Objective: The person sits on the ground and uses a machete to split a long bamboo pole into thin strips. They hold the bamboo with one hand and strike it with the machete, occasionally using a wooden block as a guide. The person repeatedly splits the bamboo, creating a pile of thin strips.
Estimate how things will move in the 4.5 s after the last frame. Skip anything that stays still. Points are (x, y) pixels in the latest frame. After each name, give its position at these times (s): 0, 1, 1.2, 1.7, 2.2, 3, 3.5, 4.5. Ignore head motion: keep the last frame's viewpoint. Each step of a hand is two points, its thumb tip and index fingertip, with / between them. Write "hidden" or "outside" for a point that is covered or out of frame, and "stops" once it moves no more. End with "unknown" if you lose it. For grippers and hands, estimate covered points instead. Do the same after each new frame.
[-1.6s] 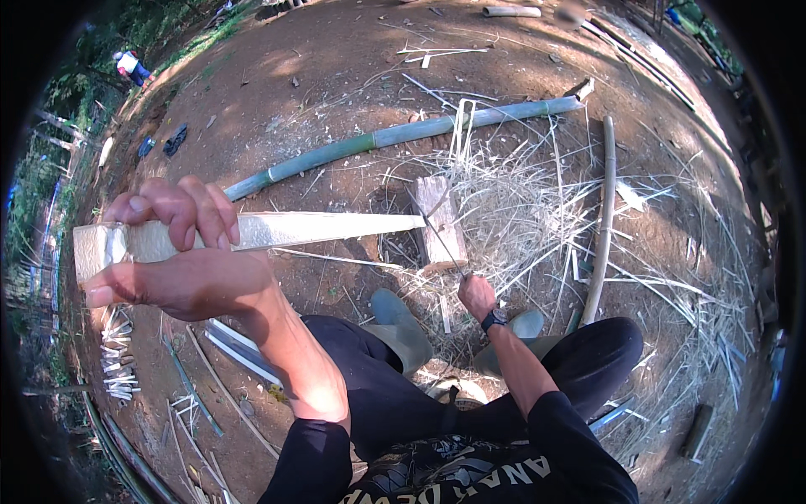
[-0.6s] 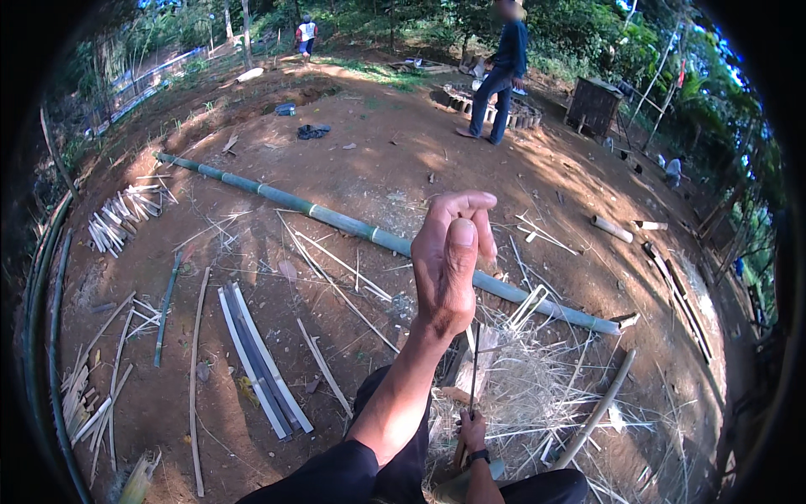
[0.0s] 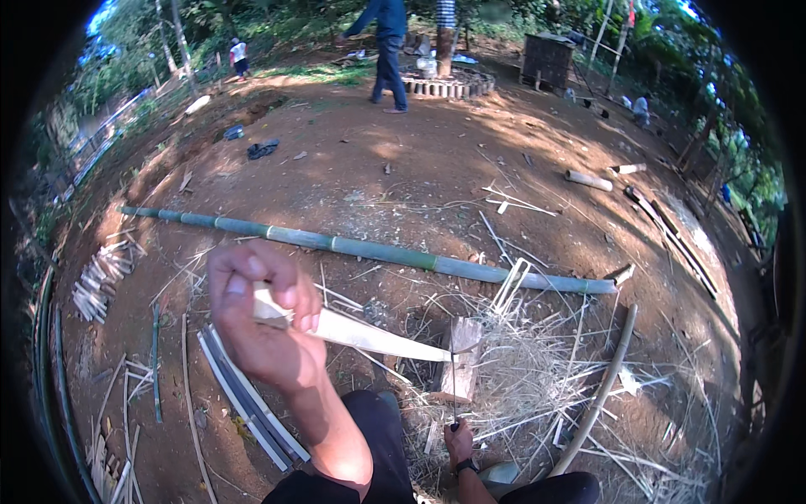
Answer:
flat bamboo strip: (359, 335) (366, 372) (348, 374) (362, 400) (359, 380) (339, 384) (350, 380) (386, 356)
left hand: (232, 275)/(254, 267) (272, 274)/(299, 275) (298, 275)/(328, 272) (301, 322)/(345, 332) (279, 322)/(304, 321) (251, 321)/(281, 310) (272, 316)/(293, 306) (207, 294)/(208, 320)
right hand: (443, 426)/(455, 419) (439, 427)/(449, 424) (448, 427)/(457, 429) (434, 428)/(442, 433) (443, 429)/(454, 427) (444, 427)/(452, 428) (451, 429)/(458, 427) (462, 420)/(464, 420)

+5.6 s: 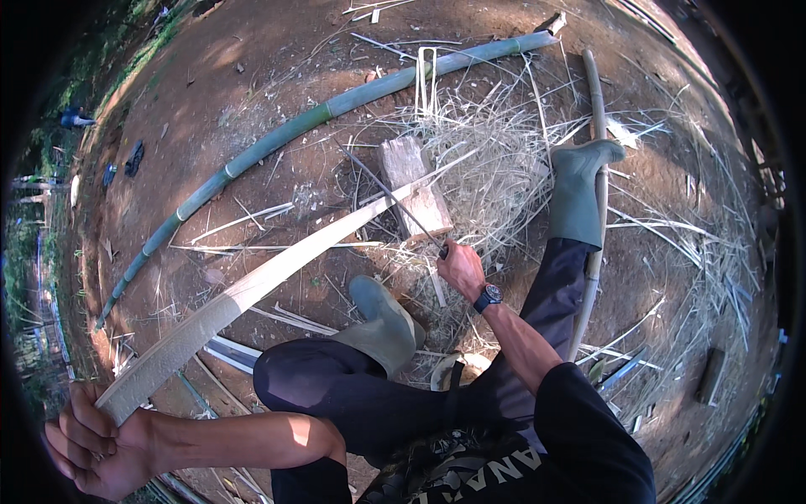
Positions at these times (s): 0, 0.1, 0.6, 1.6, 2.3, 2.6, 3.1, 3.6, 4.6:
flat bamboo strip: (267, 276) (265, 277) (268, 275) (257, 274) (245, 280) (238, 278) (242, 280) (247, 275) (207, 276)
machete with wooden handle: (412, 218) (393, 217) (430, 214) (397, 218) (439, 220) (413, 227) (386, 223) (416, 221) (448, 217)
left hand: (76, 466)/(79, 465) (75, 465)/(77, 461) (78, 467)/(79, 462) (63, 438)/(67, 439) (59, 429)/(65, 427) (50, 417)/(63, 416) (51, 409)/(66, 416) (52, 417)/(68, 425) unknown
right hand: (444, 257)/(446, 251) (439, 257)/(441, 250) (454, 253)/(458, 248) (435, 264)/(439, 257) (464, 255)/(467, 254) (443, 269)/(447, 263) (432, 263)/(434, 257) (448, 258)/(451, 255) (472, 261)/(477, 260)

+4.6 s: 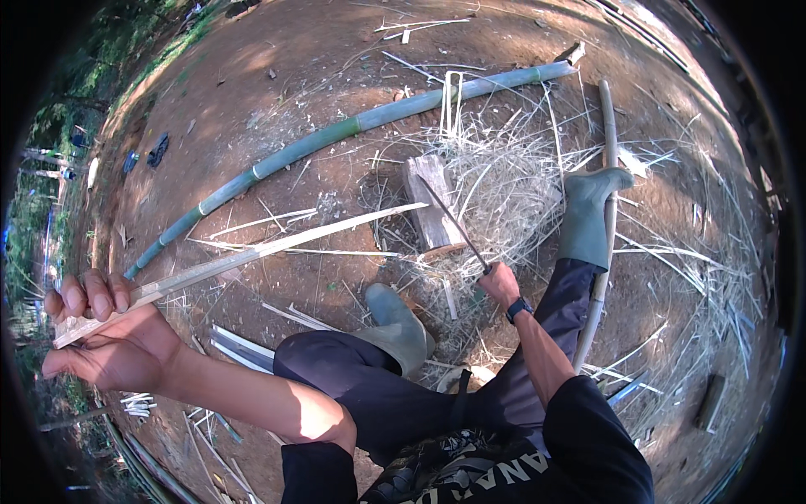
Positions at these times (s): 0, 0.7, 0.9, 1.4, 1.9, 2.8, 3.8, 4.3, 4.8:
flat bamboo strip: (252, 255) (225, 270) (170, 288) (129, 336) (258, 261) (286, 256) (294, 251) (263, 242) (281, 253)
machete with wooden handle: (463, 236) (426, 226) (446, 221) (465, 237) (452, 236) (405, 228) (455, 240) (448, 236) (408, 237)
left hand: (53, 380)/(62, 306) (48, 351)/(59, 302) (55, 352)/(69, 296) (62, 338)/(71, 293) (58, 340)/(68, 313) (56, 345)/(75, 339) (55, 341)/(72, 339) (56, 340)/(56, 288) (49, 368)/(55, 317)
right hand: (483, 278)/(488, 278) (453, 288)/(459, 287) (454, 287)/(459, 285) (470, 302)/(474, 301) (464, 297)/(471, 296) (440, 277)/(446, 270) (474, 275)/(478, 275) (466, 281)/(470, 277) (437, 291)/(442, 288)

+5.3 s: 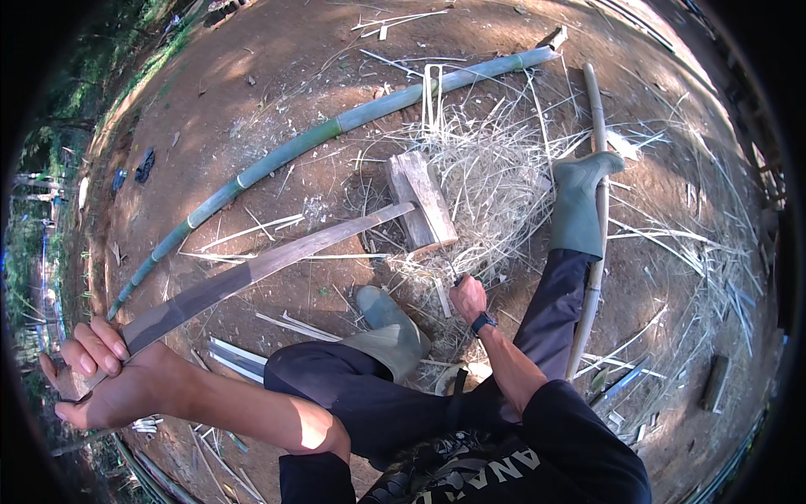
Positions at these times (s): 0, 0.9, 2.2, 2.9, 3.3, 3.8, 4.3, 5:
flat bamboo strip: (252, 270) (240, 277) (238, 282) (282, 263) (281, 262) (203, 273) (193, 279) (569, 50)
machete with wooden handle: (438, 247) (418, 238) (430, 242) (432, 265) (389, 256) (449, 230) (316, 119) (689, 75)
left hand: (62, 411)/(50, 344) (66, 408)/(48, 352) (67, 406)/(49, 349) (71, 385)/(66, 336) (82, 380)/(76, 333) (57, 375)/(59, 322) (54, 392)/(49, 348) (99, 253)/(106, 216)
right hand: (456, 286)/(459, 285) (436, 286)/(440, 283) (445, 285)/(451, 281) (439, 300)/(447, 296) (415, 309)/(420, 301) (449, 291)/(454, 294) (344, 232)/(340, 211) (600, 44)/(597, 35)

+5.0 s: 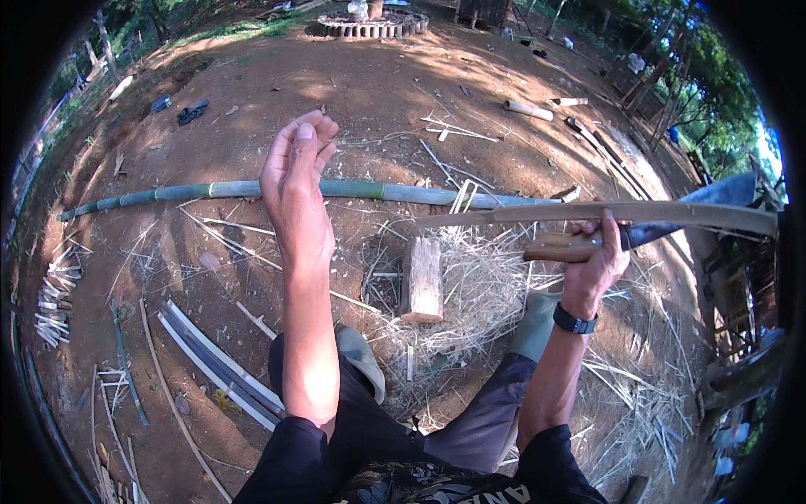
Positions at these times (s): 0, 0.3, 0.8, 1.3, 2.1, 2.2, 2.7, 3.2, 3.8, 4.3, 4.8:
flat bamboo strip: (592, 212) (553, 212) (456, 217) (338, 231) (349, 219) (345, 218) (382, 233) (414, 239) (422, 249) (427, 246) (412, 239)
machete with wooden handle: (642, 232) (648, 291) (551, 292) (464, 290) (484, 361) (481, 351) (469, 334) (426, 293) (370, 278) (415, 289) (414, 295)
left hand: (307, 129)/(316, 115) (341, 148)/(338, 163) (248, 150)/(315, 117) (104, 225)/(140, 215) (197, 149)/(255, 144) (188, 151)/(244, 136) (238, 139)/(255, 127) (301, 139)/(298, 152) (305, 169)/(319, 191) (323, 167)/(319, 188) (303, 150)/(309, 173)
right hand: (607, 213)/(607, 208) (651, 267)/(647, 274) (554, 264)/(554, 269) (461, 296)/(456, 301) (474, 377)/(468, 382) (470, 375)/(464, 380) (452, 374)/(451, 379) (430, 360)/(434, 356) (412, 353)/(418, 346) (425, 352)/(428, 347) (427, 350)/(430, 347)

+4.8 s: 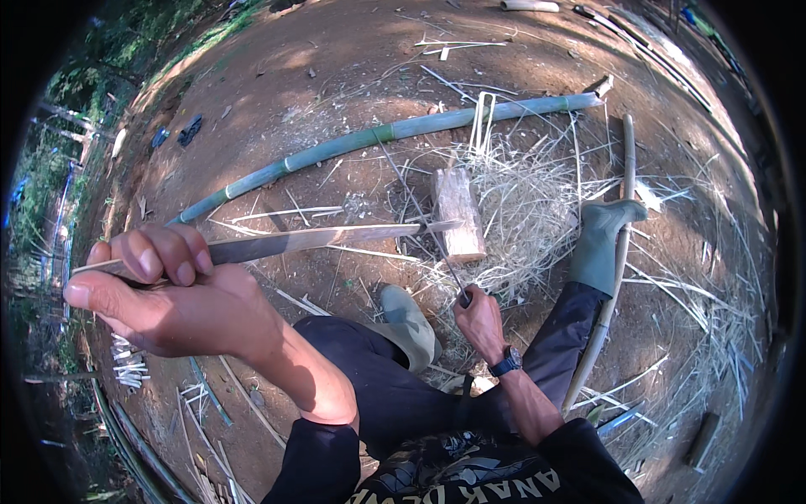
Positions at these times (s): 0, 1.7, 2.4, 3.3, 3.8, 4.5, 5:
flat bamboo strip: (287, 242) (317, 230) (300, 247) (329, 244) (330, 242) (333, 242) (348, 235)
machete with wooden handle: (437, 242) (480, 256) (396, 255) (436, 253) (447, 249) (487, 264) (496, 268)
left hand: (65, 294)/(129, 250) (67, 281)/(109, 240) (68, 298)/(123, 282) (57, 331)/(127, 288) (59, 328)/(116, 284) (60, 329)/(123, 275) (66, 330)/(125, 283)
right hand: (463, 303)/(468, 297) (493, 301)/(498, 304) (449, 325)/(454, 314) (468, 309)/(470, 302) (477, 302)/(480, 298) (498, 301)/(503, 300) (495, 299)/(501, 296)

